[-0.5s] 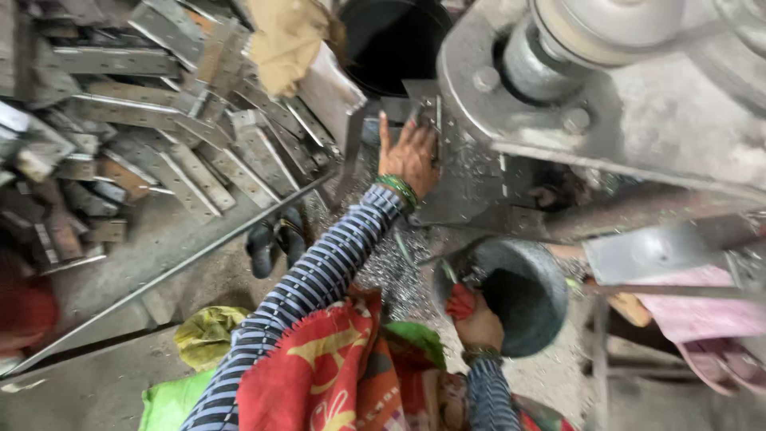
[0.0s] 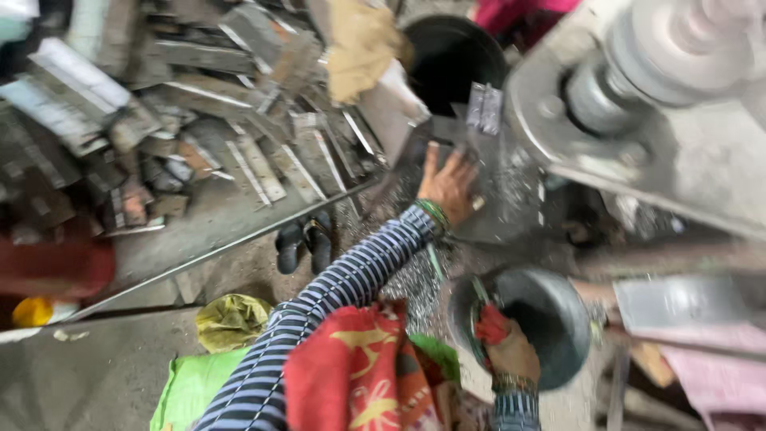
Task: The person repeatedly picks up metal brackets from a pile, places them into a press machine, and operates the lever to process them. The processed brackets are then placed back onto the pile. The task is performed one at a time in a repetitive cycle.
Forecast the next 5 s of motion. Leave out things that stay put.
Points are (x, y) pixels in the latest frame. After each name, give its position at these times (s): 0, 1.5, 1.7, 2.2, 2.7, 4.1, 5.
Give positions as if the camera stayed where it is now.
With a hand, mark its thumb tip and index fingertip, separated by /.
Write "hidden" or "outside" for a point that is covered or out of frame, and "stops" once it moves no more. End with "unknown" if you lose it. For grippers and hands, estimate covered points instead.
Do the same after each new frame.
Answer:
steel hinge bracket: (256, 169) (263, 173) (259, 164) (471, 207) (486, 209) (479, 203) (474, 186)
left hand: (481, 208)/(483, 170) (259, 180)/(245, 174) (257, 177)/(246, 173) (466, 216)/(451, 192) (478, 260)/(500, 222) (475, 254)/(471, 204) (465, 230)/(466, 191)

